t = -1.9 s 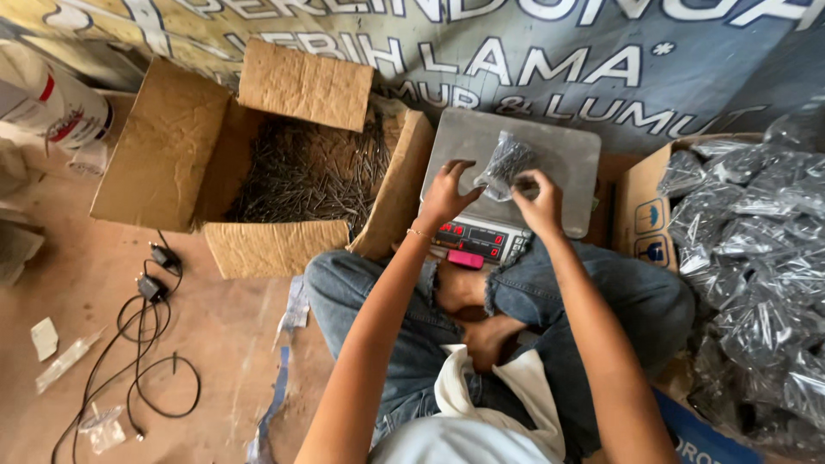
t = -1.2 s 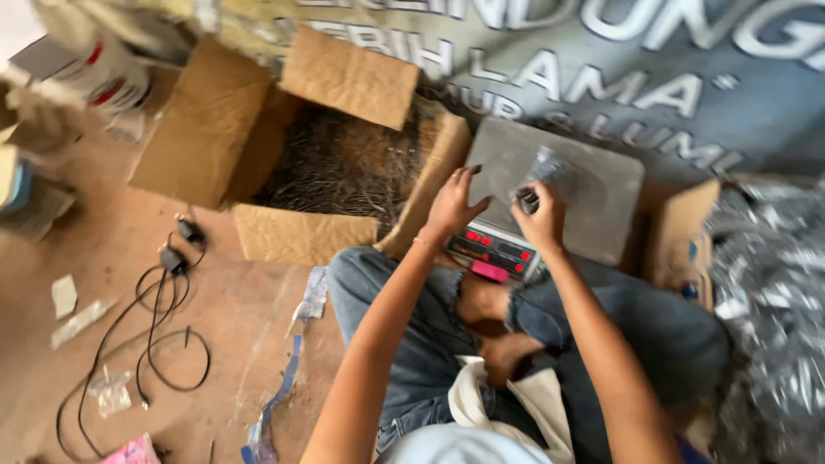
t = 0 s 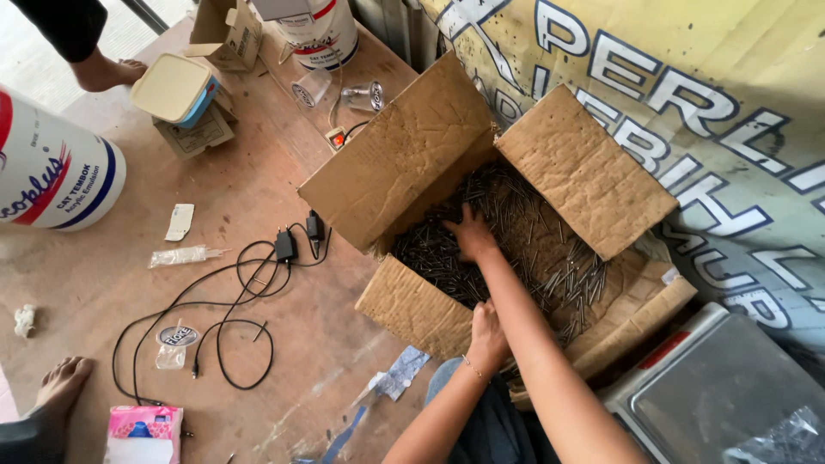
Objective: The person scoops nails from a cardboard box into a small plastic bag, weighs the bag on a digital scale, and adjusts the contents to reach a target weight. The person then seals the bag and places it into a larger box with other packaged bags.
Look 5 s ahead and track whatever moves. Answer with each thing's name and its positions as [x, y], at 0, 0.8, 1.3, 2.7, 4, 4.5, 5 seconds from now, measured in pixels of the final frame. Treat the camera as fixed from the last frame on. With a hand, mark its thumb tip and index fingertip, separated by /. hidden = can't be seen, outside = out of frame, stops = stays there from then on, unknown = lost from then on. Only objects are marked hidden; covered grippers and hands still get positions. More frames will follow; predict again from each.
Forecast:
small clear plastic bag of nails: [786, 441] [786, 441] [779, 452] [771, 443] [768, 443] [774, 446] [760, 433]
pinch of metal nails: hidden [600, 316] outside outside hidden hidden hidden
left hand: [520, 321]/[515, 328] [531, 330]/[513, 316] outside outside/[764, 463] outside/[751, 461] outside/[705, 403] [501, 305]/[479, 253]
right hand: [457, 265]/[436, 224] [589, 325]/[590, 307] outside outside outside [695, 458]/[705, 455] [497, 323]/[498, 289]

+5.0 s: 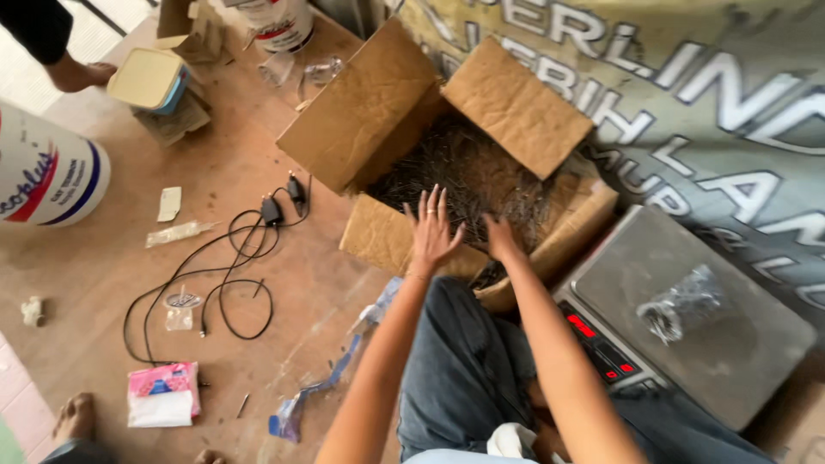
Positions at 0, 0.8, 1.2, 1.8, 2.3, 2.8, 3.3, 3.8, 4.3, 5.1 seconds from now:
small clear plastic bag of nails: [683, 304] [683, 304] [683, 304] [724, 325] [724, 335] [711, 329] [725, 342] [737, 343] [713, 332] [732, 344]
pinch of metal nails: hidden hidden [626, 264] [761, 328] [790, 336] [790, 325] [765, 330] [756, 326] hidden hidden
left hand: [473, 225]/[449, 182] [479, 208]/[472, 193] [635, 340]/[645, 326] [717, 322]/[720, 305] [752, 322]/[764, 318] [721, 317]/[712, 312] [749, 340]/[764, 319] [752, 337]/[769, 317] [763, 340]/[767, 315] [746, 323]/[767, 307]
right hand: [474, 247]/[471, 218] [488, 236]/[485, 228] [620, 277]/[620, 266] [746, 328]/[752, 312] [780, 323]/[798, 307] [771, 316]/[792, 308] [747, 327]/[760, 323] [763, 315]/[771, 301] [714, 344]/[734, 323] [726, 319]/[736, 319]

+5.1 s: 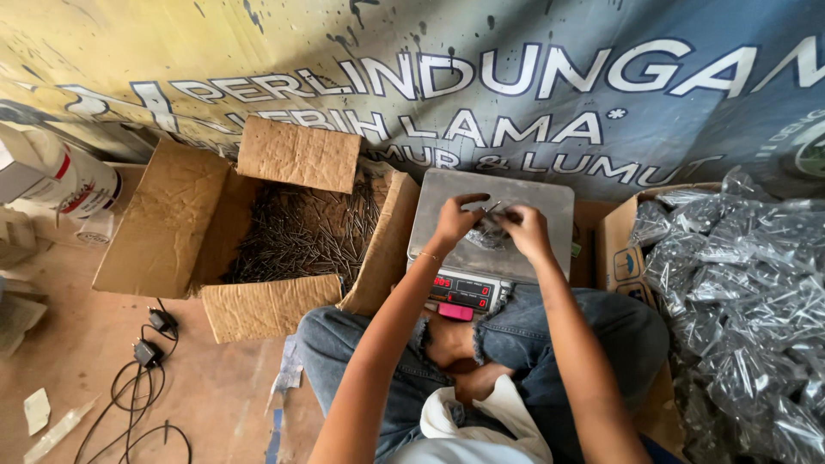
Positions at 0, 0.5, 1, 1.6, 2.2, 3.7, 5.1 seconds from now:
small clear plastic bag of nails: [489, 229] [495, 203] [487, 213] [475, 234] [472, 233] [431, 231] [482, 232]
left hand: [493, 211]/[498, 193] [492, 192]/[495, 178] [497, 204]/[501, 189] [489, 243]/[489, 225] [487, 259]/[474, 217] [309, 254]/[274, 229] [479, 255]/[481, 241]
right hand: [486, 216]/[496, 212] [503, 189]/[508, 183] [491, 198]/[506, 184] [477, 243]/[481, 228] [480, 244]/[483, 230] [337, 260]/[337, 259] [487, 250]/[496, 242]

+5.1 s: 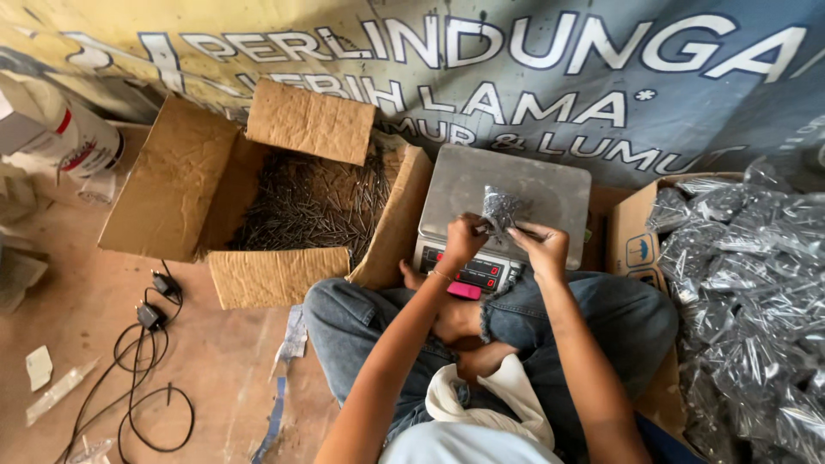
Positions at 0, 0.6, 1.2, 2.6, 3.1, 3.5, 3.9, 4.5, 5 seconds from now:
small clear plastic bag of nails: [503, 211] [515, 195] [515, 182] [491, 192] [494, 197] [494, 197] [494, 197] [494, 197] [504, 192]
pinch of metal nails: [512, 228] [525, 191] hidden hidden hidden hidden hidden hidden hidden
pinch of metal nails: hidden hidden hidden hidden hidden hidden [322, 216] [427, 200] [510, 208]
left hand: [496, 236]/[499, 221] [523, 198]/[523, 174] [523, 174]/[532, 146] [482, 236]/[472, 188] [304, 217]/[281, 204] [284, 209]/[260, 195] [295, 210]/[266, 198] [411, 225]/[415, 219] [503, 218]/[503, 201]
right hand: [505, 230]/[515, 224] [523, 193]/[530, 181] [522, 171]/[518, 167] [477, 217]/[486, 202] [328, 245]/[326, 226] [296, 228]/[317, 224] [319, 223]/[314, 215] [429, 206]/[426, 196] [515, 214]/[513, 209]

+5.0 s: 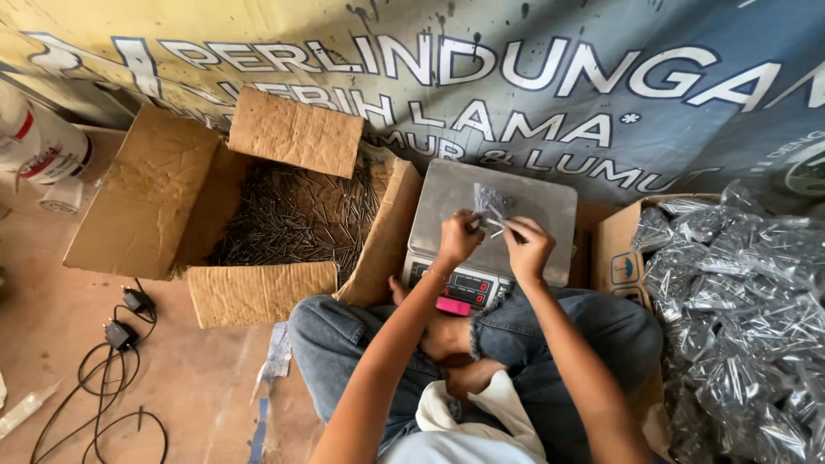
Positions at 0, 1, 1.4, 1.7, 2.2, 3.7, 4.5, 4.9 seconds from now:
small clear plastic bag of nails: [491, 206] [496, 204] [498, 199] [486, 217] [487, 216] [488, 221] [482, 225] [487, 216]
left hand: [491, 233]/[491, 216] [502, 203]/[502, 179] [489, 203]/[503, 190] [481, 255]/[485, 239] [471, 245]/[466, 229] [495, 195]/[492, 196] [485, 202]/[481, 194] [485, 212]/[498, 188]
right hand: [503, 230]/[502, 225] [500, 207]/[508, 194] [507, 198]/[512, 196] [477, 259]/[488, 242] [491, 242]/[502, 231] [507, 204]/[517, 221] [489, 238]/[495, 214] [504, 220]/[507, 221]

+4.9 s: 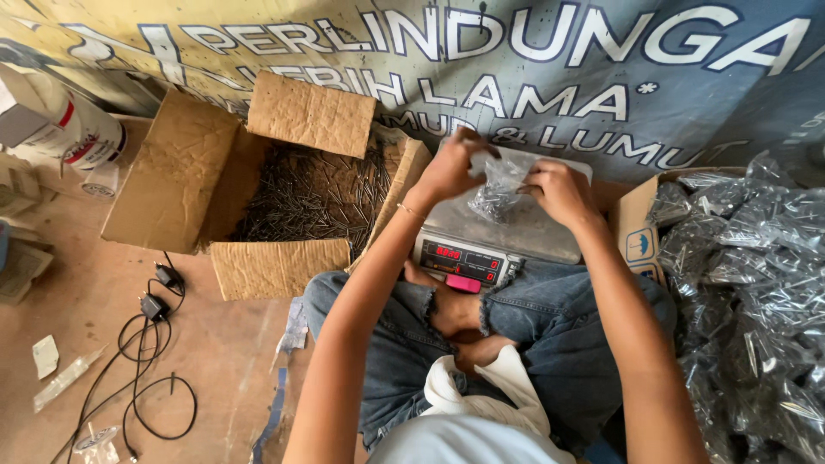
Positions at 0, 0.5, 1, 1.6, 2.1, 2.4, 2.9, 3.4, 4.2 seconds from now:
small clear plastic bag of nails: [498, 188] [500, 193] [501, 189] [498, 195] [499, 195] [495, 195] [498, 194] [493, 195] [499, 207]
left hand: [493, 181]/[506, 157] [500, 184]/[497, 165] [503, 171]/[497, 170] [504, 181]/[494, 157] [506, 177]/[503, 174] [499, 165]/[500, 164] [496, 170]/[491, 162] [496, 184]/[493, 174] [497, 195]/[495, 192]
right hand: [514, 191]/[517, 192] [535, 190]/[530, 193] [543, 166]/[545, 162] [517, 195]/[520, 194] [502, 203]/[523, 169] [515, 176]/[515, 175] [521, 173]/[527, 169] [505, 195]/[508, 184] [520, 206]/[527, 208]

